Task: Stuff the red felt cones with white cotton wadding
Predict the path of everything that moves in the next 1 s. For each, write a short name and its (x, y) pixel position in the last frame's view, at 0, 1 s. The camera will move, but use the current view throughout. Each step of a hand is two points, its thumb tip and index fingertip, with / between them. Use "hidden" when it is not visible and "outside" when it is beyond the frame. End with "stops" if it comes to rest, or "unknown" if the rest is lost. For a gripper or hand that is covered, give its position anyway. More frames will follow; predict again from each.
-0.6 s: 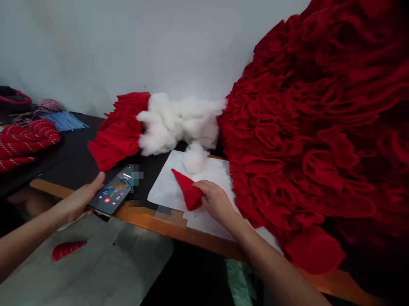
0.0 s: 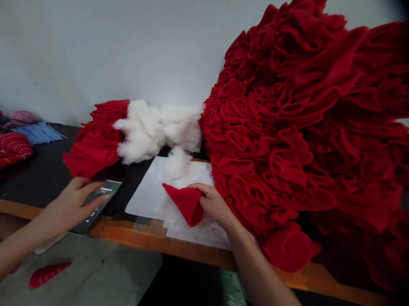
red felt cone: (186, 202) (182, 213)
small wad of white cotton: (177, 163) (190, 162)
right hand: (197, 198)/(185, 191) (194, 159)/(190, 158)

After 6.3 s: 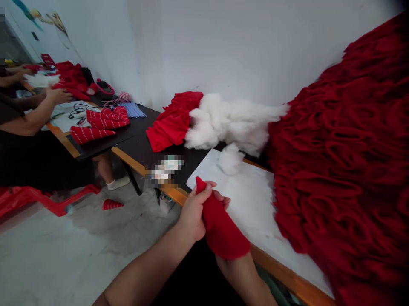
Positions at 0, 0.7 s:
red felt cone: (219, 224) (248, 216)
left hand: (216, 186)/(215, 187) (173, 181)/(151, 163)
right hand: (204, 212)/(204, 200) (239, 223)/(238, 228)

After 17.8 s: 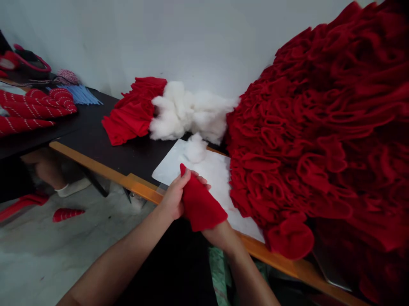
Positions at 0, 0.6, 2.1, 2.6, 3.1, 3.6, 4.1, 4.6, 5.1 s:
red felt cone: (199, 202) (182, 185) (179, 172) (173, 162) (192, 165) (193, 171) (203, 174) (206, 168) (195, 172)
small wad of white cotton: (195, 149) (195, 149) (210, 199) (181, 192) (197, 183) (198, 183) (200, 183) (201, 182) (196, 186)
left hand: (189, 167)/(195, 174) (173, 153)/(174, 161) (175, 180)/(179, 174) (178, 181)/(183, 180) (183, 182)/(187, 184) (181, 186)/(189, 181) (188, 189)/(196, 190) (196, 189)/(188, 173) (183, 187)/(183, 179)
right hand: (192, 217)/(191, 187) (203, 198)/(193, 200) (212, 210)/(208, 197) (187, 196)/(176, 188) (198, 185)/(198, 176) (197, 181)/(201, 175) (206, 181)/(210, 180) (208, 189)/(213, 177) (201, 191)/(206, 179)

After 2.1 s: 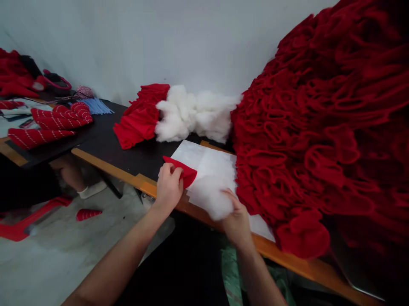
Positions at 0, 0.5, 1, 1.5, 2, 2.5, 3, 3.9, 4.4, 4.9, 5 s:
red felt cone: (182, 171) (176, 162) (193, 163) (195, 169) (205, 171) (207, 166) (197, 170) (205, 171) (206, 178) (202, 179) (199, 179)
small wad of white cotton: (212, 196) (184, 190) (198, 181) (200, 180) (201, 180) (202, 179) (198, 183) (202, 177) (204, 187) (203, 191) hidden
left hand: (179, 178)/(182, 173) (181, 179)/(185, 178) (185, 180)/(189, 182) (184, 184)/(191, 178) (190, 187)/(198, 187) (198, 186)/(190, 171) (186, 185)/(186, 177) (198, 188)/(189, 172) (199, 190)/(196, 177) (193, 188)/(196, 178) (194, 189)/(195, 176)
right hand: (215, 206)/(211, 194) (191, 194)/(179, 186) (201, 183)/(201, 174) (199, 178)/(203, 173) (209, 179)/(213, 178) (210, 187)/(215, 174) (203, 188)/(209, 177) (207, 185)/(212, 181) (212, 185)/(213, 178) (211, 188)/(209, 178) (210, 189)/(206, 179)

